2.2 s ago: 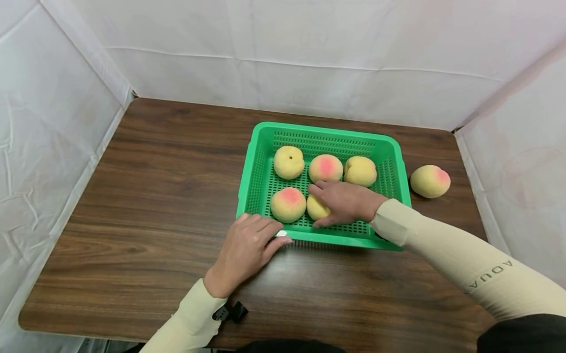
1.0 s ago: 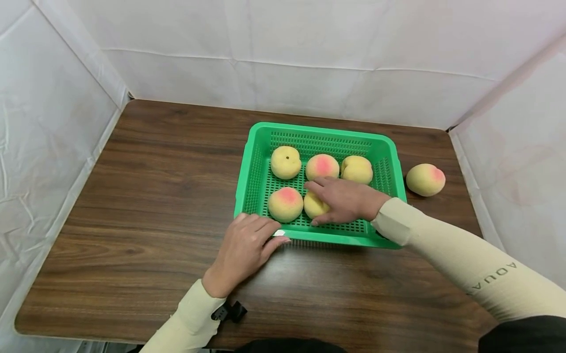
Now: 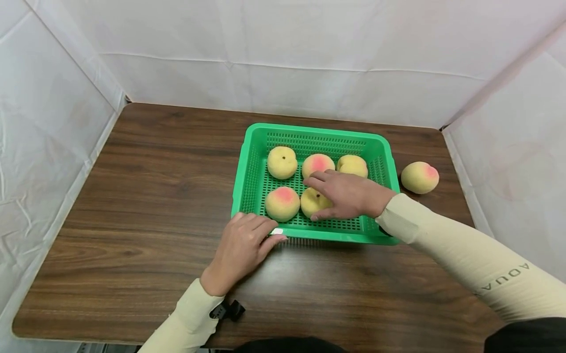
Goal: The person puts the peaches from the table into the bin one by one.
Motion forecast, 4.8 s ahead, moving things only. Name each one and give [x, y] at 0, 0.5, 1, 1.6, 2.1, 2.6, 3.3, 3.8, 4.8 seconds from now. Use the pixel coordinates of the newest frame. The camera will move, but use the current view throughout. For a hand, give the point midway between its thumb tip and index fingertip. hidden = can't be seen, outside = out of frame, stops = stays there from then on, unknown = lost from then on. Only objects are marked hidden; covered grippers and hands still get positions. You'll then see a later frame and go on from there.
right hand: [309, 200] [309, 199] [310, 197] [324, 186] [348, 178] [378, 164] [411, 150] [425, 149] [402, 168]

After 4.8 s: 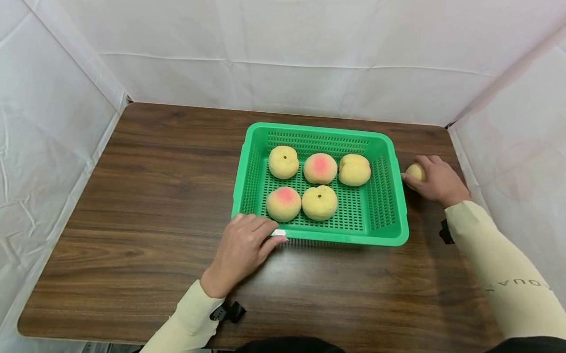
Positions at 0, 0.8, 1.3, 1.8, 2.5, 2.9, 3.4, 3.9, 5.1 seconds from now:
yellow peach with pink blush: [422, 176] [425, 175] [430, 173] [433, 172] [439, 170] [442, 167] [448, 164] [451, 160] [432, 156]
right hand: [406, 167] [412, 167] [416, 165] [420, 164] [426, 161] [429, 160] [434, 155] [437, 152] [419, 151]

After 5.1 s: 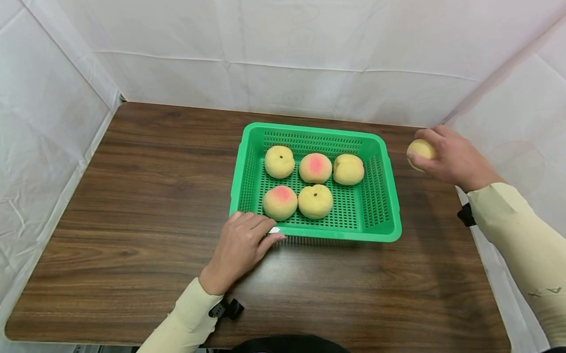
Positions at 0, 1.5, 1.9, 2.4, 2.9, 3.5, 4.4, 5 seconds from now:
yellow peach with pink blush: [424, 155] [406, 155] [402, 156] [396, 157] [388, 159] [377, 164] [363, 175] [357, 182]
right hand: [411, 151] [393, 153] [389, 154] [383, 155] [375, 157] [365, 163] [350, 175] [345, 188]

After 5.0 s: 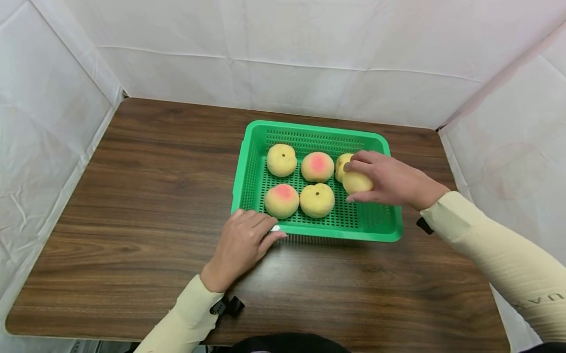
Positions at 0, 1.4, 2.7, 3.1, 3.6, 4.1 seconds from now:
yellow peach with pink blush: [359, 181] [351, 195] [349, 197] [350, 198] stops
right hand: [347, 187] [339, 202] [335, 205] stops

